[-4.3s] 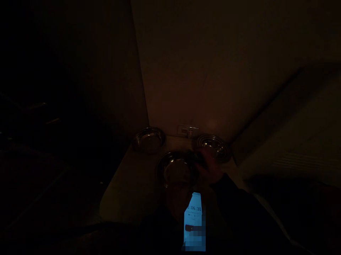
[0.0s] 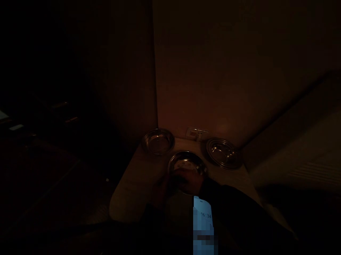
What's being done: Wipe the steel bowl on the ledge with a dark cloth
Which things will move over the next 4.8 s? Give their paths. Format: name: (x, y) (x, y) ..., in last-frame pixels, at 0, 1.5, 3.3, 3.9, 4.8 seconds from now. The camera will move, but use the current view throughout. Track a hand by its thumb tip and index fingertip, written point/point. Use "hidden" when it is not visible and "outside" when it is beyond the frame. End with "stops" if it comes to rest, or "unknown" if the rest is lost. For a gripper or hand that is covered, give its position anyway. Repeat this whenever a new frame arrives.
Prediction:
dark cloth: (176, 182) (196, 173) (186, 170) (155, 190) hidden
left hand: (169, 174)/(170, 172) (173, 178)/(174, 175) (166, 173)/(164, 172) (149, 188)/(144, 174) (175, 168)/(175, 166)
right hand: (181, 187)/(171, 178) (200, 170)/(195, 165) (193, 172)/(182, 164) (165, 201)/(157, 188) (210, 170)/(206, 168)

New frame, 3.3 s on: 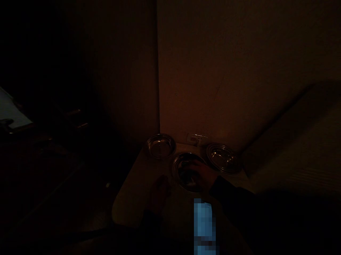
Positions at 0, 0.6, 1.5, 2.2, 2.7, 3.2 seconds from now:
dark cloth: (188, 173) (157, 192) hidden hidden hidden hidden
left hand: (168, 176)/(166, 175) (152, 190)/(147, 177) (176, 171)/(176, 169) (191, 157)/(190, 155) (214, 149)/(209, 149) (211, 148)/(206, 146)
right hand: (194, 175)/(183, 168) (167, 204)/(160, 190) (211, 174)/(206, 171) (246, 170)/(241, 171) (243, 161)/(241, 163) (242, 159)/(238, 162)

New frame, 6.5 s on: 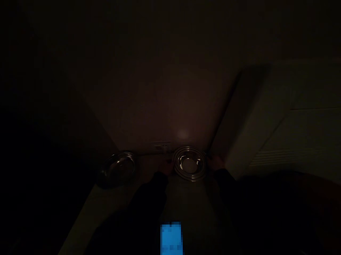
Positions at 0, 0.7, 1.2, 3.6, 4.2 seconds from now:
dark cloth: hidden hidden (114, 243) (120, 246) (120, 246)
steel bowl: (118, 169) (118, 169) (118, 169) (79, 187) (117, 202)
left hand: (176, 161)/(176, 162) (132, 181)/(133, 177) (99, 247)/(98, 231) (93, 192)/(95, 191) (120, 202)/(123, 189)
right hand: (205, 158)/(204, 157) (190, 172)/(186, 165) (121, 235)/(115, 213) (99, 185)/(96, 179) (144, 219)/(142, 211)

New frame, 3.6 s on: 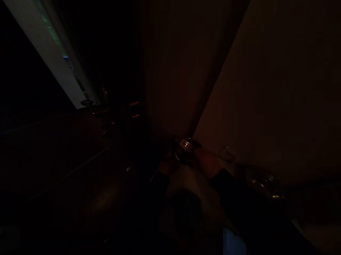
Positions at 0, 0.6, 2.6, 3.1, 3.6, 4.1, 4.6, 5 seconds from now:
dark cloth: (186, 209) (186, 209) (202, 199) (202, 216) (211, 231) (220, 228) (234, 190) (210, 192)
steel bowl: (185, 151) (221, 181) (226, 190) (226, 190) (226, 190) (226, 190) (226, 190) (223, 188)
left hand: (177, 158)/(175, 157) (206, 181)/(204, 171) (183, 191)/(183, 185) unknown
right hand: (193, 157)/(189, 151) (228, 210)/(223, 201) (228, 204)/(222, 184) (233, 223)/(219, 201) (252, 251)/(224, 209) (233, 230)/(223, 199) (238, 191)/(235, 181) (210, 196)/(203, 187)

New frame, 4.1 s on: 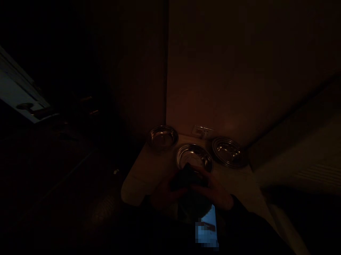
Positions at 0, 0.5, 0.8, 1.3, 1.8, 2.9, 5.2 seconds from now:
dark cloth: (191, 190) (202, 158) (187, 166) (186, 169) (184, 167) (196, 167) (183, 171)
left hand: (187, 191)/(184, 172) (175, 163)/(173, 162) (179, 163)/(179, 160) (178, 161)/(179, 159) stops
right hand: (191, 185)/(188, 166) (202, 158)/(201, 151) (186, 169)/(180, 165) (183, 169)/(180, 169) (182, 165)/(178, 163) (193, 169)/(190, 170) (183, 172)/(177, 167)

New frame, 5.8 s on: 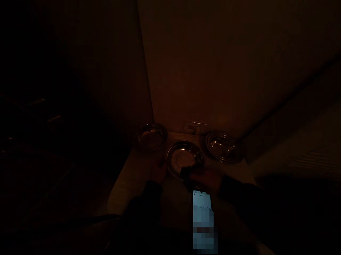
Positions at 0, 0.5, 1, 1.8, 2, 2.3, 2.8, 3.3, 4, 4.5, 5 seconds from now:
dark cloth: (189, 176) (189, 177) (179, 160) (182, 175) (180, 180) (175, 179) (178, 171) (181, 176) (186, 173) (181, 153) (176, 154)
steel bowl: (184, 159) (187, 161) (187, 162) (186, 165) (185, 164) (184, 165) (186, 158) (189, 165) (185, 167) (182, 166) (182, 165)
right hand: (191, 185)/(185, 183) (192, 185)/(185, 184) (177, 160)/(173, 156) (180, 183)/(174, 181) (183, 187)/(176, 185) (184, 188)/(177, 186) (181, 181)/(173, 177) (184, 180)/(178, 180) (183, 180)/(181, 183) (183, 160)/(180, 157) (180, 161)/(176, 158)

